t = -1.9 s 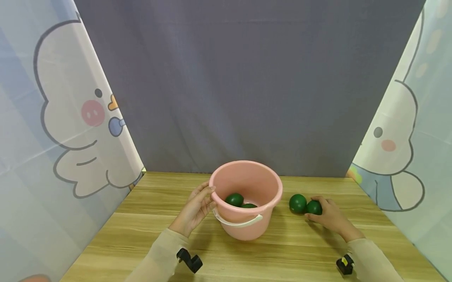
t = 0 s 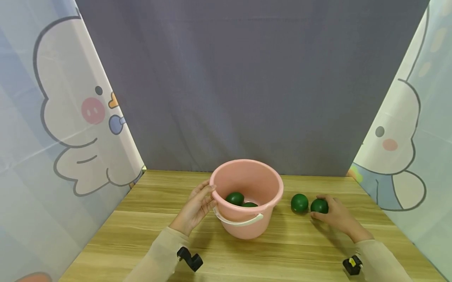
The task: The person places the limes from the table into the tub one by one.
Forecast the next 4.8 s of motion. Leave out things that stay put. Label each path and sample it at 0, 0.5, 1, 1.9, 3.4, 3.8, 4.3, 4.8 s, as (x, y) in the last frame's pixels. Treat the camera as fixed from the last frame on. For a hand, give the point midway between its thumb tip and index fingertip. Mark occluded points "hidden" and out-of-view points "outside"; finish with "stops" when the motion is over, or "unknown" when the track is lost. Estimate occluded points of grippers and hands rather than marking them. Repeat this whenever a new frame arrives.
dark green lime: (319, 207) (320, 204) (317, 200) (313, 195) (307, 186) (306, 184) (306, 177) (301, 175)
right hand: (319, 209) (318, 205) (314, 202) (309, 197) (304, 190) (302, 187) (303, 179) (298, 178)

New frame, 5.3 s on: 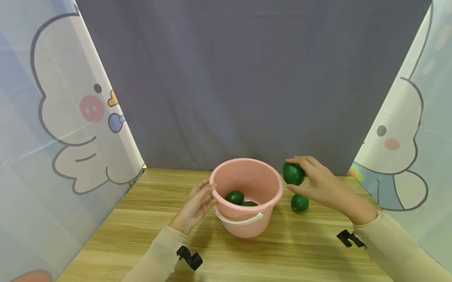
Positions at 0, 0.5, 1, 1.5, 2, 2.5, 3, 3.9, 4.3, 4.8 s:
dark green lime: (294, 173) (283, 174) (276, 175) (267, 177) (265, 178) (250, 204) stops
right hand: (290, 177) (278, 177) (271, 179) (263, 182) (260, 182) (262, 180) (271, 180) (288, 179) (290, 181) (293, 186)

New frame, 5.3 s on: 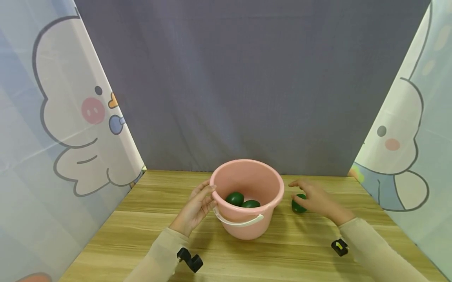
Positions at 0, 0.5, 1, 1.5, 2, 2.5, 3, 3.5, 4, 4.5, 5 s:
dark green lime: (299, 204) (299, 204) (299, 204) (299, 203) (299, 204) (299, 204) (302, 205) (304, 202) (307, 198) (307, 195) (307, 189)
right hand: (293, 194) (293, 200) (296, 202) (295, 204) (294, 206) (294, 209) (297, 210) (299, 206) (302, 201) (302, 197) (301, 190)

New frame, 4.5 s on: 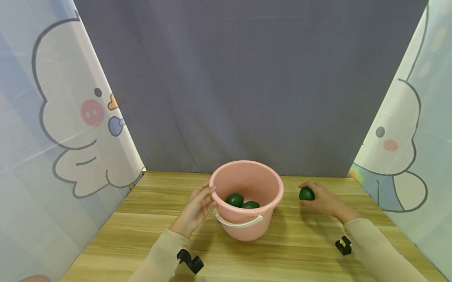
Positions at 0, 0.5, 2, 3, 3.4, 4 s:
dark green lime: (307, 195) (306, 190) (302, 177) (294, 176) (288, 176) (281, 175)
right hand: (302, 198) (301, 191) (296, 178) (288, 178) (283, 179) (276, 178)

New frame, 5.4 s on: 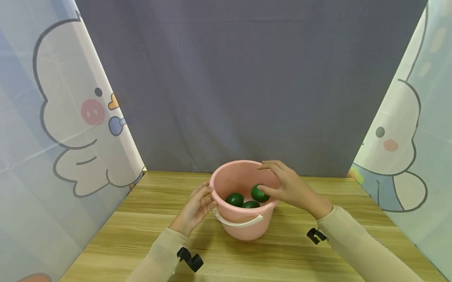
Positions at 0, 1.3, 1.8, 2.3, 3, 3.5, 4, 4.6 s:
dark green lime: (260, 193) (264, 201) stops
right hand: (260, 182) (271, 183) (279, 185) (285, 185) (288, 190) (290, 194) (291, 198) (293, 200)

